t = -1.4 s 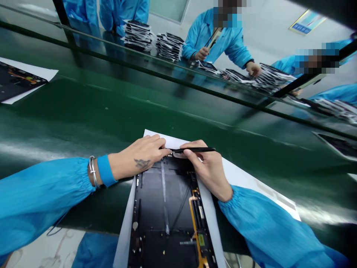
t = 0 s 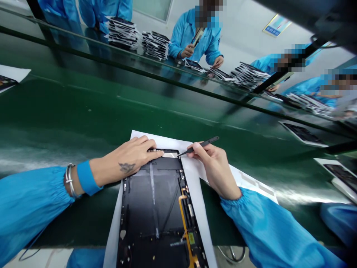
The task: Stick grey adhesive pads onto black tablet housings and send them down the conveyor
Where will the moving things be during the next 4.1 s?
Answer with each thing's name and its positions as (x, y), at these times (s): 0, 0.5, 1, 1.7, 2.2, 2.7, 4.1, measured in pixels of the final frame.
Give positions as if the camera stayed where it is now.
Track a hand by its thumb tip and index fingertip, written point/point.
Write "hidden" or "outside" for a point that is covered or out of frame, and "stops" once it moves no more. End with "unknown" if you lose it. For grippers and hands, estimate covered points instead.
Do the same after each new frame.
black tablet housing on white foam sheet: (157, 212) (156, 211) (157, 211) (159, 213) (161, 214) (161, 213) (164, 196)
black tweezers: (199, 147) (198, 146) (204, 136) (163, 149) (174, 164) (177, 155) hidden
grey adhesive pad: (170, 155) (169, 155) (172, 152) hidden hidden hidden (210, 148)
left hand: (146, 154)/(163, 154) (150, 154)/(162, 154) (158, 153)/(172, 150) (145, 152)/(152, 153) (147, 154)/(152, 154) (146, 153)/(153, 153) (180, 133)/(179, 138)
right hand: (192, 143)/(188, 151) (191, 142)/(187, 150) (193, 136)/(188, 139) (168, 150)/(165, 155) (173, 162)/(162, 159) (174, 153)/(161, 153) (216, 140)/(213, 145)

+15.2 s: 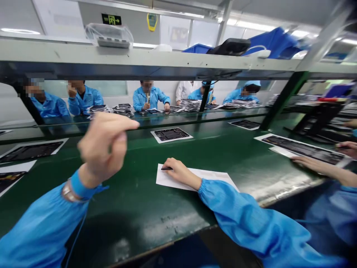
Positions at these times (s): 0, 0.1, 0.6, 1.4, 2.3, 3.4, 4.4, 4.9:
black tablet housing on white foam sheet: (171, 135) (171, 135) (169, 135) (153, 136) (126, 173) (117, 179) (135, 208) (135, 208)
black tweezers: (167, 168) (165, 174) (162, 204) (162, 183) (189, 146) (185, 150) (235, 162) (228, 163)
left hand: (132, 135)/(144, 131) (142, 140)/(150, 138) (155, 143)/(156, 138) (141, 146)/(142, 142) (124, 193)/(135, 192) (113, 158)/(111, 161) (157, 167)/(157, 156) (211, 189)/(214, 178)
right hand: (167, 171)/(162, 172) (165, 175)/(160, 176) (155, 199)/(157, 200) (162, 183)/(156, 184) (181, 144)/(177, 146) (177, 146)/(173, 147) (225, 161)/(223, 165) (218, 161)/(221, 166)

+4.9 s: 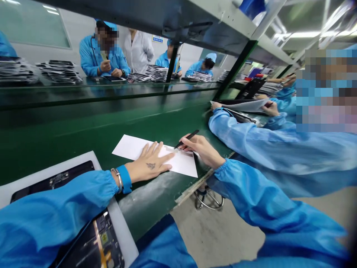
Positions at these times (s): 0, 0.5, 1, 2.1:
black tablet housing on white foam sheet: (70, 223) (70, 223) (70, 223) (77, 251)
black tweezers: (186, 139) (183, 138) (185, 140) (115, 150)
grey adhesive pad: (171, 150) (171, 149) (173, 148) (92, 176)
left hand: (170, 167)/(174, 155) (170, 167)/(175, 155) (170, 166)/(174, 155) (65, 180)/(70, 182)
right hand: (178, 139)/(180, 142) (175, 137)/(179, 143) (180, 135)/(181, 142) (103, 150)/(109, 154)

